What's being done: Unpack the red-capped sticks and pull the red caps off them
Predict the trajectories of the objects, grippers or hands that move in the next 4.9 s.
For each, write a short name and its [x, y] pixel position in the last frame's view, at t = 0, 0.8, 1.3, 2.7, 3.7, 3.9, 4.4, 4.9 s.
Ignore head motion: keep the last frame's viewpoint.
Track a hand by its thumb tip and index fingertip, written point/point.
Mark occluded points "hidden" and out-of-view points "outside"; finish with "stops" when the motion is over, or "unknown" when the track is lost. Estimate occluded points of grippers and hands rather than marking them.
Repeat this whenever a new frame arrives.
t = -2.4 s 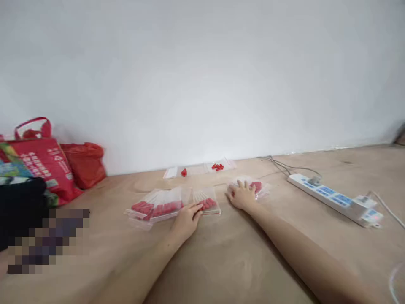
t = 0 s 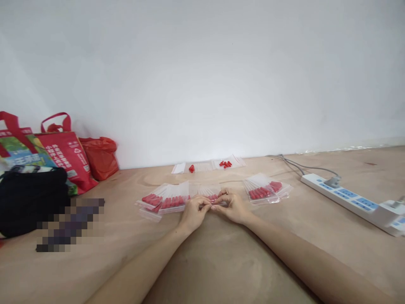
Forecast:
clear zip bag: [209, 194] [210, 195] [209, 195] [215, 204] [215, 215] stops
left hand: [211, 205]/[213, 208] [209, 206]/[210, 209] [211, 206]/[211, 208] [215, 212]/[216, 212] [210, 224]/[212, 209] stops
right hand: [213, 207]/[212, 205] [215, 202]/[215, 207] [213, 206]/[212, 209] [227, 203]/[226, 200] [224, 222]/[215, 202] [222, 217]/[218, 212] [219, 224]/[216, 212] [219, 225]/[220, 215]

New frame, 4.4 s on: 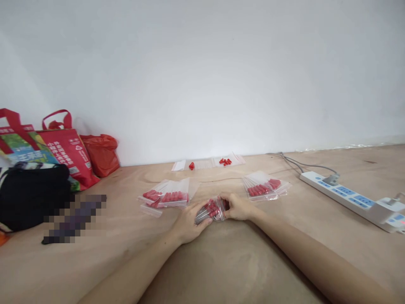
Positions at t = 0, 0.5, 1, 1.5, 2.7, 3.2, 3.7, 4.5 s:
bunch of red-capped sticks: hidden [215, 211] [226, 203] [246, 170] [228, 190] [231, 192] stops
bunch of red-capped sticks: hidden hidden [208, 210] [209, 205] [209, 203] [212, 208] [215, 213] [242, 175]
right hand: [218, 220]/[215, 209] [218, 221]/[219, 211] [227, 212]/[226, 204] [245, 172]/[250, 172] [228, 197]/[227, 198] [218, 211]/[219, 205] [221, 216]/[225, 211] [245, 172]/[245, 171]

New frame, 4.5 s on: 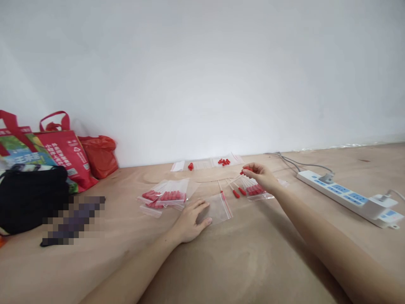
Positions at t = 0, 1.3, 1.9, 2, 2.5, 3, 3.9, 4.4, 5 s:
clear zip bag: [217, 209] [217, 209] [218, 195] [218, 195] [257, 179] stops
clear zip bag: [175, 192] [175, 192] [175, 192] [175, 192] [175, 192] [174, 191] [179, 192] [202, 197] [204, 196]
bunch of red-capped sticks: [240, 175] [224, 190] [224, 190] [224, 190] [224, 190] [224, 190] hidden hidden hidden
left hand: [210, 220]/[210, 205] [209, 219]/[209, 205] [205, 213]/[206, 202] [204, 214]/[205, 203] [199, 208]/[200, 200] [177, 208]/[182, 196] [173, 197]/[175, 198] [209, 209]/[211, 213] [205, 209]/[206, 213]
right hand: [243, 172]/[243, 170] [220, 201]/[225, 204] [231, 186]/[235, 190] [230, 187]/[236, 191] [270, 176]/[269, 173] [241, 193]/[236, 188] [228, 196]/[227, 193] [219, 211]/[216, 202] [218, 209]/[214, 208]

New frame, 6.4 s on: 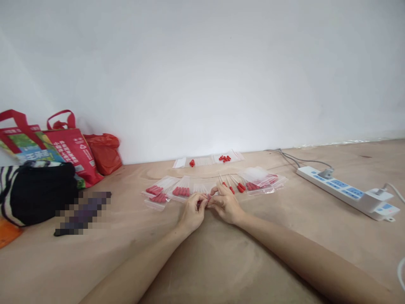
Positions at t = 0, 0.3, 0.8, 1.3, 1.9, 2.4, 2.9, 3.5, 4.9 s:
clear zip bag: [204, 193] [206, 196] [215, 204] [216, 207] [212, 208] stops
bunch of red-capped sticks: hidden hidden hidden hidden [216, 208] [220, 210] [232, 182] [232, 181] [228, 186]
left hand: [205, 199]/[207, 204] [204, 196]/[206, 200] [210, 208]/[212, 196] [210, 215]/[213, 209] [207, 216]/[209, 210] [207, 216]/[207, 211] [205, 215]/[204, 211] [205, 212]/[206, 209] [205, 212]/[209, 203]
right hand: [210, 205]/[208, 207] [208, 211]/[210, 210] [233, 202]/[225, 200] [225, 206]/[223, 204] [222, 214]/[222, 209] [224, 216]/[226, 208] [234, 186]/[233, 184] [232, 184]/[229, 183] [223, 215]/[221, 210]

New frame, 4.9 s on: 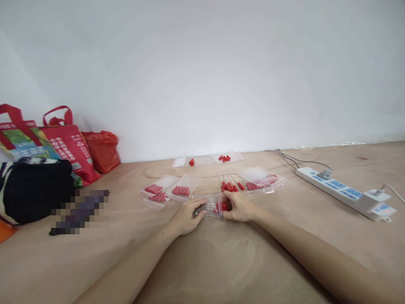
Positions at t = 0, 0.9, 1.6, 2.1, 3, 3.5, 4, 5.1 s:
clear zip bag: [212, 206] [214, 204] [214, 201] [215, 202] [232, 170] [257, 180] stops
clear zip bag of red-capped sticks: [272, 179] [272, 179] [272, 179] [272, 179] [272, 179] [273, 180] hidden [207, 215]
bunch of red-capped sticks: [220, 206] [226, 195] [237, 179] [235, 184] [239, 186] stops
left hand: [205, 212]/[209, 202] [203, 213]/[208, 203] [203, 213]/[207, 204] [203, 213]/[207, 204] [196, 201]/[195, 190] [193, 200]/[191, 192] [194, 201]/[193, 194] [211, 218]/[211, 199]
right hand: [223, 215]/[221, 210] [222, 201]/[221, 200] [234, 179]/[233, 178] [228, 186]/[230, 184] [246, 174]/[246, 171] [276, 170]/[282, 170] unknown

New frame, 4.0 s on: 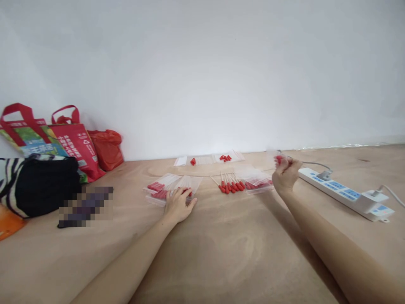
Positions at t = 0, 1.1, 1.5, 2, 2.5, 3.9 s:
left hand: [195, 198]/[194, 192] [212, 214]/[212, 197] [210, 204]/[220, 200] [215, 205]/[219, 207] [213, 203]/[217, 205] [211, 202]/[214, 206]

